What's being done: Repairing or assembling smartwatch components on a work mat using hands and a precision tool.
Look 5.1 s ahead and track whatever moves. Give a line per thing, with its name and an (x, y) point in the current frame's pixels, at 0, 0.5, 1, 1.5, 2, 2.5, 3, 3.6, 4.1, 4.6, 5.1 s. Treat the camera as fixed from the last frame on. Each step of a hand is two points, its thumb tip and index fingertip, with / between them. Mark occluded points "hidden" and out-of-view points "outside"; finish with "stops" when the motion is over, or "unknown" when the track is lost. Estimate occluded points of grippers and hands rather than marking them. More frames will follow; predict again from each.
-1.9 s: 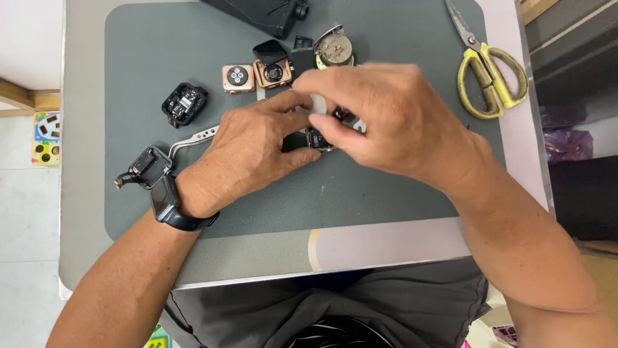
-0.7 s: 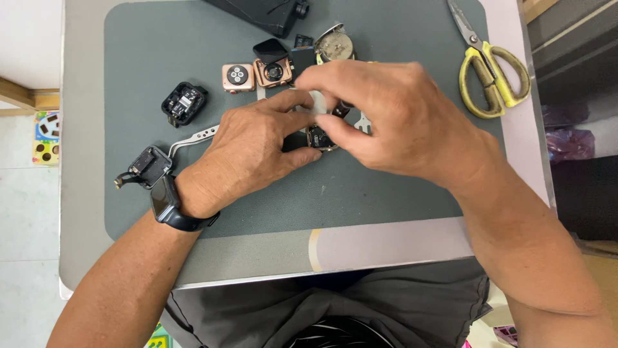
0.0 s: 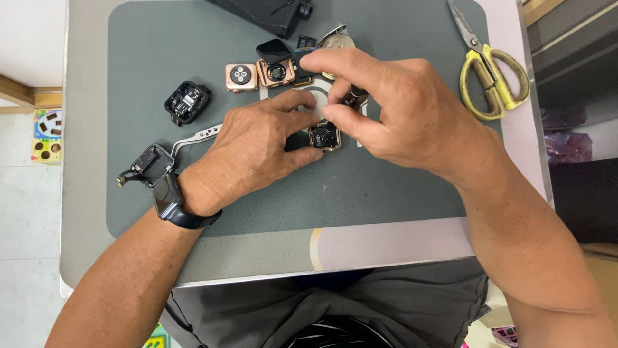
precision screwdriver with dark body and yellow end: (354, 98) (346, 110) (348, 112) (346, 114) (343, 117) (347, 116) (346, 116) (349, 116) (343, 116) (341, 124) (345, 115)
right hand: (333, 102)/(310, 63) (338, 106)/(304, 81) (326, 102)/(317, 95) (332, 100)/(313, 94) (334, 110)/(302, 98) (325, 100)/(315, 100) (332, 101)/(308, 98) (324, 103)/(318, 104) (338, 106)/(301, 97) (327, 108)/(292, 102) (335, 105)/(302, 93)

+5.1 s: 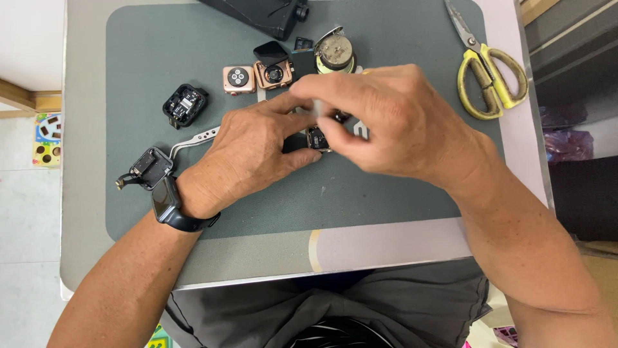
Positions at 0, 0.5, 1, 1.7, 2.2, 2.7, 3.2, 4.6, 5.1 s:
precision screwdriver with dark body and yellow end: (342, 116) (334, 130) (342, 118) (342, 126) (351, 130) (353, 130) (353, 126) (347, 121) (351, 118)
left hand: (312, 155)/(319, 125) (311, 154)/(320, 119) (313, 156)/(313, 131) (313, 155)/(316, 130) (318, 153)/(320, 132) (325, 155)/(320, 130) (325, 156)/(316, 133) (319, 155)/(321, 121) (320, 154)/(327, 122)
right hand: (331, 107)/(299, 95) (328, 120)/(286, 113) (322, 100)/(307, 94) (324, 101)/(306, 99) (328, 100)/(305, 96) (331, 112)/(292, 96) (324, 110)/(314, 104) (340, 111)/(301, 99) (330, 100)/(319, 104)

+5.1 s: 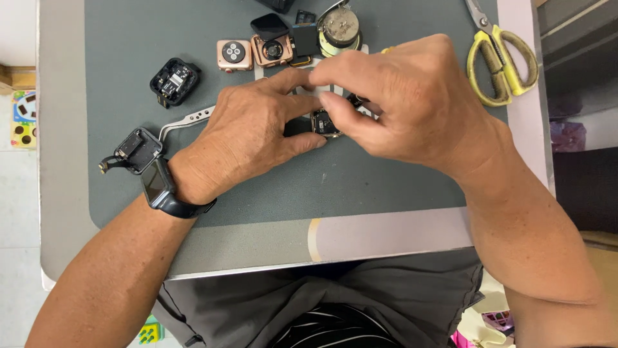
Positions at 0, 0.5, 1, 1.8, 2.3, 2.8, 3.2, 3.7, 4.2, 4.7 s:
right hand: (332, 80)/(320, 85) (346, 83)/(332, 94) (337, 90)/(309, 88) (336, 92)/(304, 83) (335, 85)/(314, 82) (328, 87)/(311, 78) (336, 85)/(314, 58) (339, 88)/(300, 62) (340, 80)/(346, 101) (348, 71)/(328, 81)

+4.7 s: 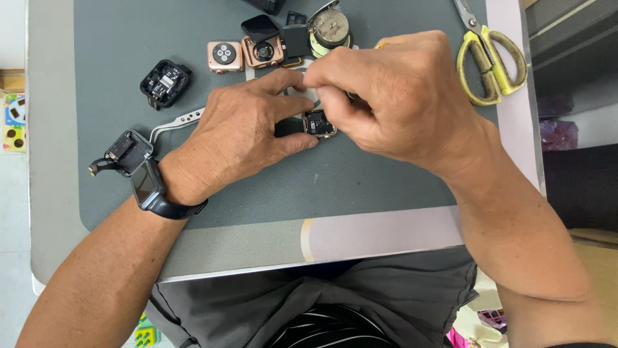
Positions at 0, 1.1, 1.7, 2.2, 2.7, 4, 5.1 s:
precision screwdriver with dark body and yellow end: (353, 97) (347, 99) (341, 103) (344, 102) (336, 108) stops
right hand: (337, 72)/(317, 82) (325, 76)/(343, 99) (318, 85)/(295, 76) (326, 82)/(305, 79) (338, 94)/(285, 81) (324, 99)/(277, 84) (328, 101)/(278, 84)

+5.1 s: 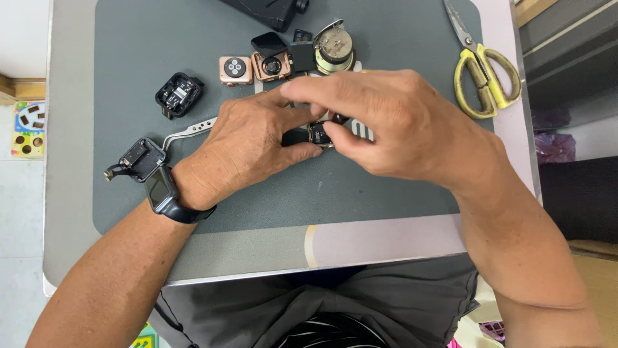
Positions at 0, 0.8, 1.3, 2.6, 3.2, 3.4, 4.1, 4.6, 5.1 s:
precision screwdriver with dark body and yellow end: (340, 118) (350, 110) (352, 114) (340, 117) (344, 113) (347, 109) (352, 108) (350, 109) (345, 112)
left hand: (313, 148)/(323, 112) (315, 150)/(317, 114) (314, 150)/(316, 114) (312, 150)/(314, 112) (313, 150)/(312, 116) (312, 150)/(321, 114) (315, 151)/(326, 110) (315, 151)/(319, 115) (313, 151)/(311, 116)
right hand: (332, 111)/(287, 96) (320, 98)/(315, 64) (313, 114)/(348, 115) (330, 107)/(300, 98) (336, 109)/(302, 93) (325, 97)/(315, 95) (328, 96)/(326, 101) (330, 100)/(318, 97) (337, 104)/(296, 87)

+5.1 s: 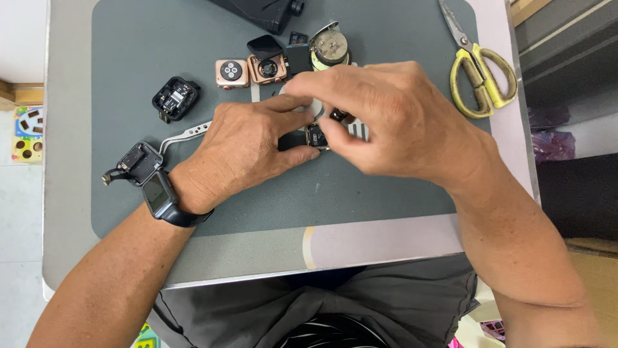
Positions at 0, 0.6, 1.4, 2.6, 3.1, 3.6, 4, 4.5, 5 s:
right hand: (332, 106)/(291, 90) (337, 104)/(299, 89) (327, 103)/(295, 95) (321, 95)/(314, 100) (328, 101)/(297, 93) (326, 99)/(304, 98) (322, 96)/(311, 99) (330, 98)/(301, 90) (321, 94)/(310, 97)

